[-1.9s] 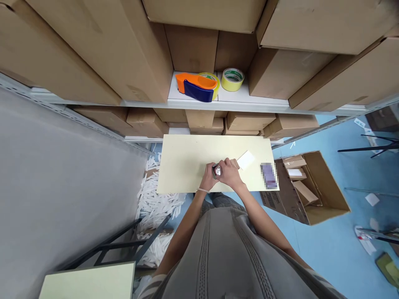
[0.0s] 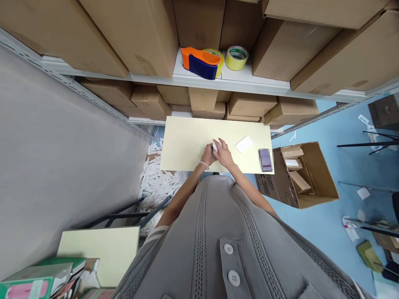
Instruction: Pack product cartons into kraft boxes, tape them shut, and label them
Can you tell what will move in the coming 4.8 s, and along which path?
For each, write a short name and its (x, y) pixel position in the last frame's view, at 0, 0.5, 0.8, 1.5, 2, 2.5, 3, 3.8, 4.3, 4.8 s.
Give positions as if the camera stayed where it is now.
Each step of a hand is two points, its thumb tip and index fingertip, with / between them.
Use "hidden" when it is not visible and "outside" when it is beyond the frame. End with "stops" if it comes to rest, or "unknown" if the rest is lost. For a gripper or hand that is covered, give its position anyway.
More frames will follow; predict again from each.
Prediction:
green and white product carton: (214, 150) (215, 149) (218, 148) (173, 122) stops
left hand: (219, 158)/(215, 147) (220, 154)/(216, 144) (221, 156)/(224, 145) (178, 124)/(169, 111) (176, 127)/(161, 116) (151, 173)/(128, 168) (157, 263)/(130, 288) outside outside outside
right hand: (215, 151)/(213, 141) (211, 151)/(210, 141) (222, 145)/(223, 137) (233, 147)/(235, 142) (225, 151)/(228, 145) (202, 157)/(204, 144) (171, 209)/(160, 194) outside outside outside

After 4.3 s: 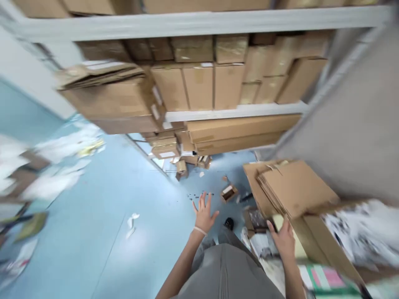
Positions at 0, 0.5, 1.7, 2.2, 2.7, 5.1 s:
long kraft shipping box: (298, 188) (294, 183) (303, 232) outside outside hidden
left hand: (216, 210)/(211, 193) (232, 180)/(224, 165) (313, 173)/(320, 174) outside unknown
right hand: (271, 223)/(287, 215) (262, 178)/(275, 171) outside outside unknown

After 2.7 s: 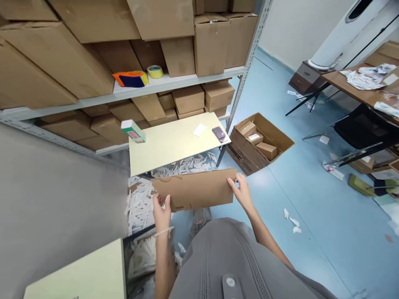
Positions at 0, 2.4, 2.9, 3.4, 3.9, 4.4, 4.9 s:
long kraft shipping box: (195, 189) (171, 136) (159, 129) (161, 126) (174, 132) stops
right hand: (229, 179)/(228, 180) (188, 127)/(191, 129) (180, 135)/(182, 135) (166, 137)/(167, 132) (189, 133)/(185, 132) (192, 133)/(188, 134) (185, 131)/(188, 134)

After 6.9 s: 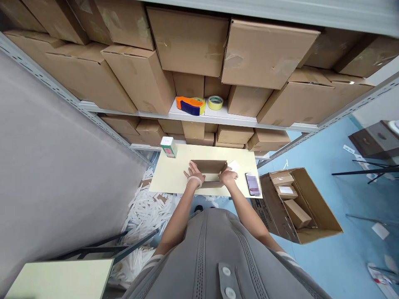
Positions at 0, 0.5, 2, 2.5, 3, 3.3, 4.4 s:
left hand: (203, 176)/(191, 162) (207, 174)/(194, 169) (194, 175)/(195, 174) (197, 177)/(195, 167) (202, 181)/(194, 166) (201, 181)/(194, 166) (205, 183)/(198, 168)

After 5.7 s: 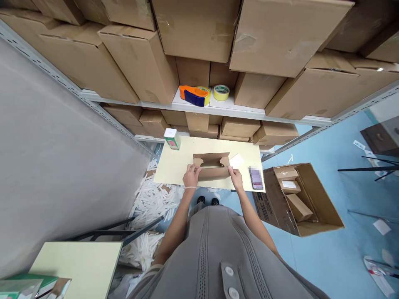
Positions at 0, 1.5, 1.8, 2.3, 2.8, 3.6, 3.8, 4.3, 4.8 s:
long kraft shipping box: (211, 166) (211, 169) (211, 169) (210, 167) (204, 159) stops
orange and blue tape dispenser: (195, 96) (195, 96) (195, 96) (195, 96) (195, 96) (193, 96) (192, 94) (216, 131) (217, 154)
left hand: (200, 168)/(200, 170) (200, 167)/(200, 166) (199, 167)/(200, 167) (196, 167)/(197, 162) (195, 158)/(196, 153) (209, 168)/(207, 157) stops
right hand: (230, 167)/(227, 174) (227, 170)/(223, 164) (226, 171)/(223, 163) (223, 167)/(228, 159) (217, 160)/(222, 152) (190, 96)/(196, 94) (190, 93)/(196, 97) (221, 119)/(228, 128) (221, 144)/(230, 150)

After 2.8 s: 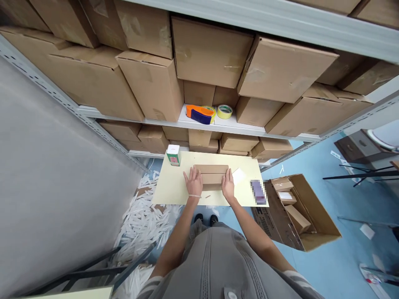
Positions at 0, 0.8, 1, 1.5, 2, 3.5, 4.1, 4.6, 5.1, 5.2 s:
orange and blue tape dispenser: (201, 115) (199, 114) (199, 112) (224, 148) (225, 171) (220, 169) (210, 170) stops
left hand: (202, 176)/(201, 170) (216, 186)/(213, 174) (216, 186)/(213, 173) (216, 185)/(213, 173) (216, 185)/(214, 176) (201, 168)/(199, 167) (195, 172)/(193, 173) (194, 175)/(191, 173) (205, 186)/(202, 164) (206, 186)/(203, 164)
right hand: (224, 176)/(228, 168) (198, 115)/(203, 113) (198, 112)/(203, 115) (230, 137)/(236, 146) (229, 160)/(238, 167) (224, 160)/(229, 170) (214, 160)/(219, 168) stops

